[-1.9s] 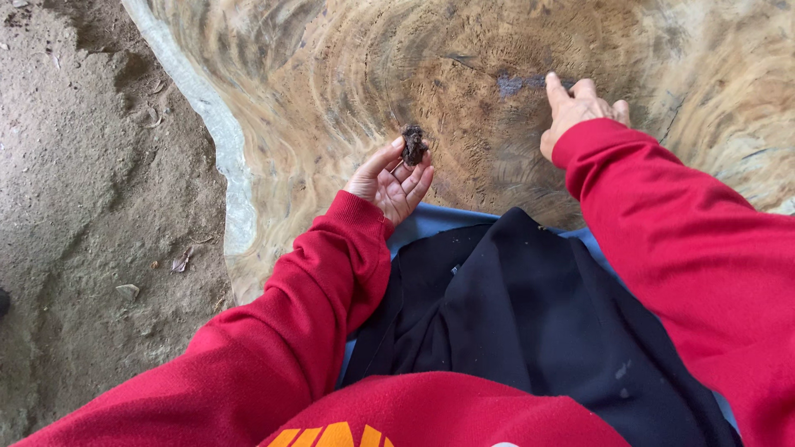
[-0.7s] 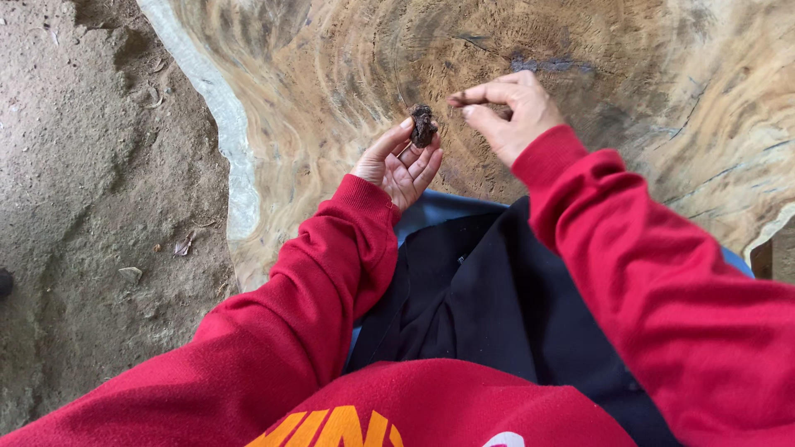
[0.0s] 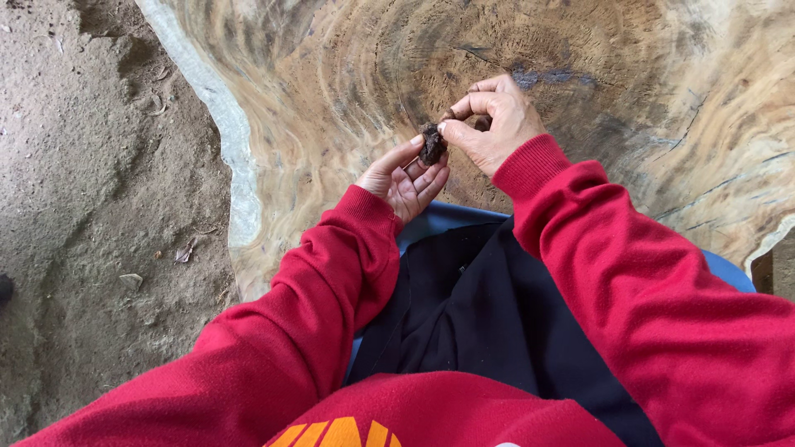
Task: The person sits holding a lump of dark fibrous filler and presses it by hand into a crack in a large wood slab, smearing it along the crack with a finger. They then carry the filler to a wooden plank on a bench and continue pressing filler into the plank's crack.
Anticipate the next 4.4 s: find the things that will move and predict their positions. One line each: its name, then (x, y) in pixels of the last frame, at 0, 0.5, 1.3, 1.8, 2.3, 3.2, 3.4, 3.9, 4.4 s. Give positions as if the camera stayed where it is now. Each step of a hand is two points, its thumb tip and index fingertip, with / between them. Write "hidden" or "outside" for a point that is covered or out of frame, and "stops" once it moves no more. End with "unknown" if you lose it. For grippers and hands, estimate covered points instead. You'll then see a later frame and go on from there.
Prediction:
right hand: (446, 129)/(452, 122) (573, 64)/(583, 62) (574, 94)/(570, 84) (576, 116)/(582, 82) (577, 117)/(581, 72) (574, 128)/(572, 80) (573, 131)/(568, 77) (598, 127)/(623, 78) (600, 133)/(616, 84)

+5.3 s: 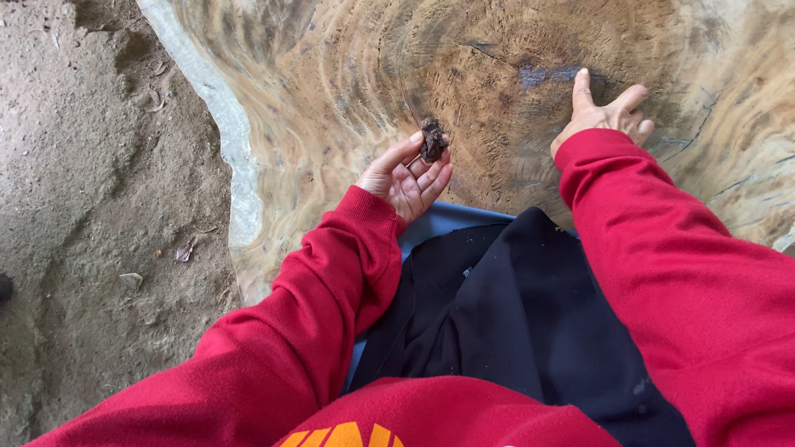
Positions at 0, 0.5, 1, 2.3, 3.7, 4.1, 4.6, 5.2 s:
right hand: (571, 147)/(590, 71) (565, 149)/(571, 71) (555, 149)/(543, 74) (543, 147)/(518, 87) (539, 145)/(532, 81) (525, 141)/(515, 99) (452, 133)/(461, 110) (451, 136)/(470, 123)

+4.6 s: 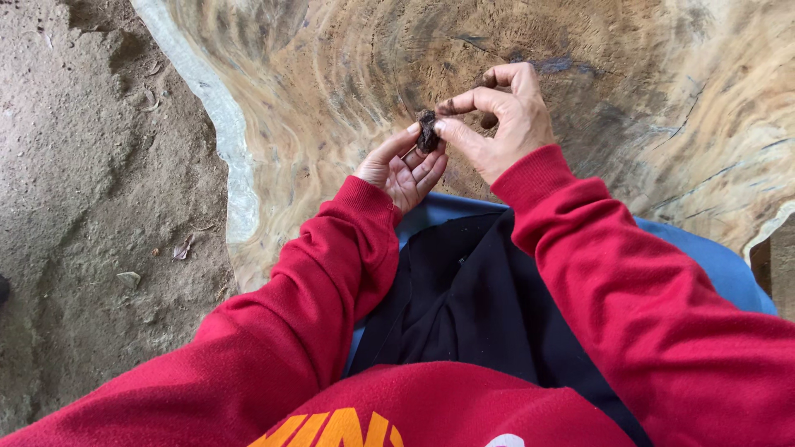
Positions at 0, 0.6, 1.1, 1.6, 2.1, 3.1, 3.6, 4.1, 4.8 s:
right hand: (441, 127)/(450, 104) (441, 130)/(459, 117) (519, 73)/(528, 70) (506, 55)/(515, 41) (527, 88)/(513, 74) (530, 82)/(508, 58) (548, 81)/(530, 63) (548, 79)/(525, 59) (565, 83)/(539, 60)

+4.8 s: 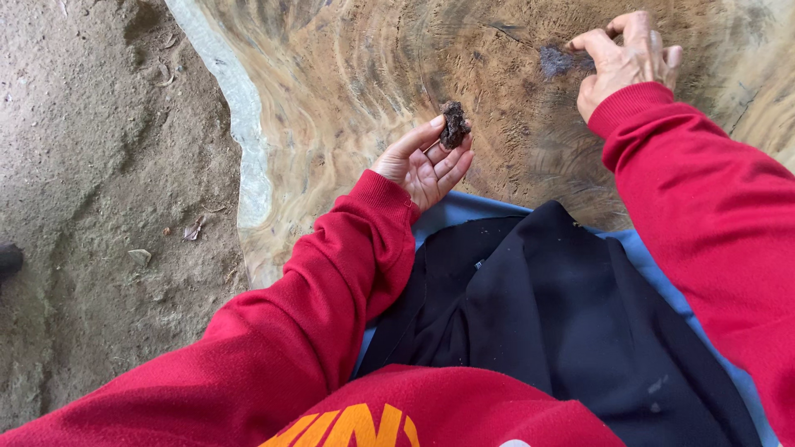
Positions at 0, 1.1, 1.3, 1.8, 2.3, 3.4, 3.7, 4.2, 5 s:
right hand: (598, 77)/(572, 51) (577, 106)/(558, 71) (576, 108)/(551, 86) (576, 98)/(552, 79) (566, 130)/(546, 90) (578, 99)/(558, 67) (563, 119)/(548, 93) (628, 91)/(624, 47) (613, 118)/(628, 58)

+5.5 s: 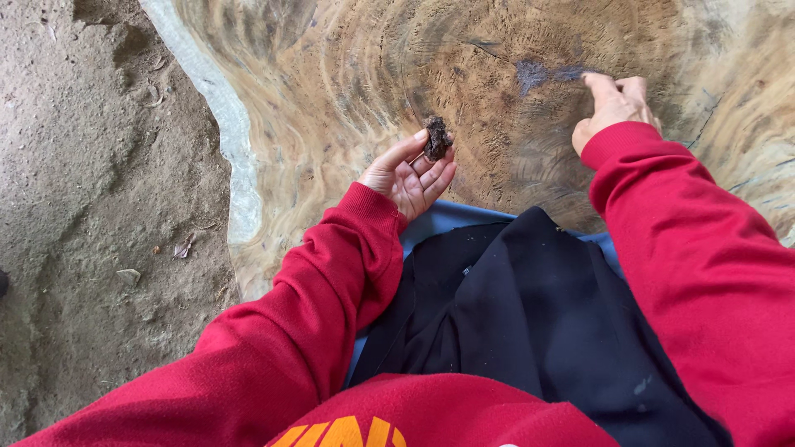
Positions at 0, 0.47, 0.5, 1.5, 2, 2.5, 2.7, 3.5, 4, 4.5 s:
right hand: (591, 127)/(590, 78) (590, 134)/(584, 81) (590, 132)/(586, 79) (576, 126)/(602, 77) (581, 128)/(602, 67) (573, 131)/(577, 81) (569, 137)/(573, 72) (547, 139)/(538, 70) (547, 130)/(524, 92) (551, 128)/(522, 85)

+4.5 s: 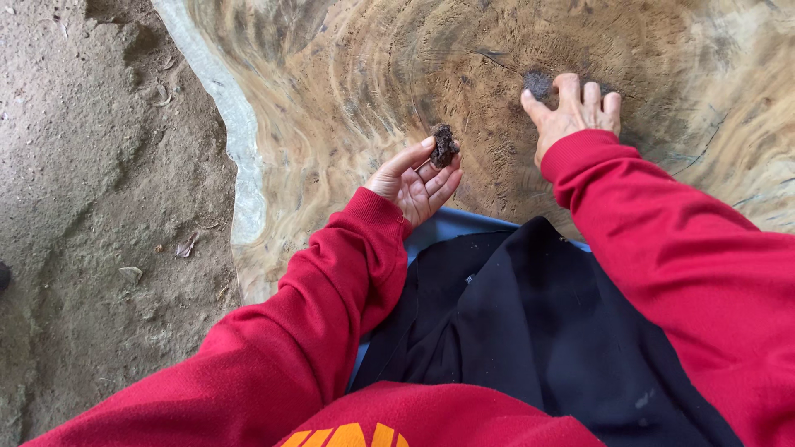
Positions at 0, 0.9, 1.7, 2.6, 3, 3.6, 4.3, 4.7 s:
right hand: (554, 139)/(527, 95) (552, 134)/(534, 76) (567, 114)/(535, 77) (562, 140)/(547, 95) (547, 146)/(532, 98) (599, 147)/(601, 85) (542, 125)/(522, 65) (538, 144)/(518, 108)

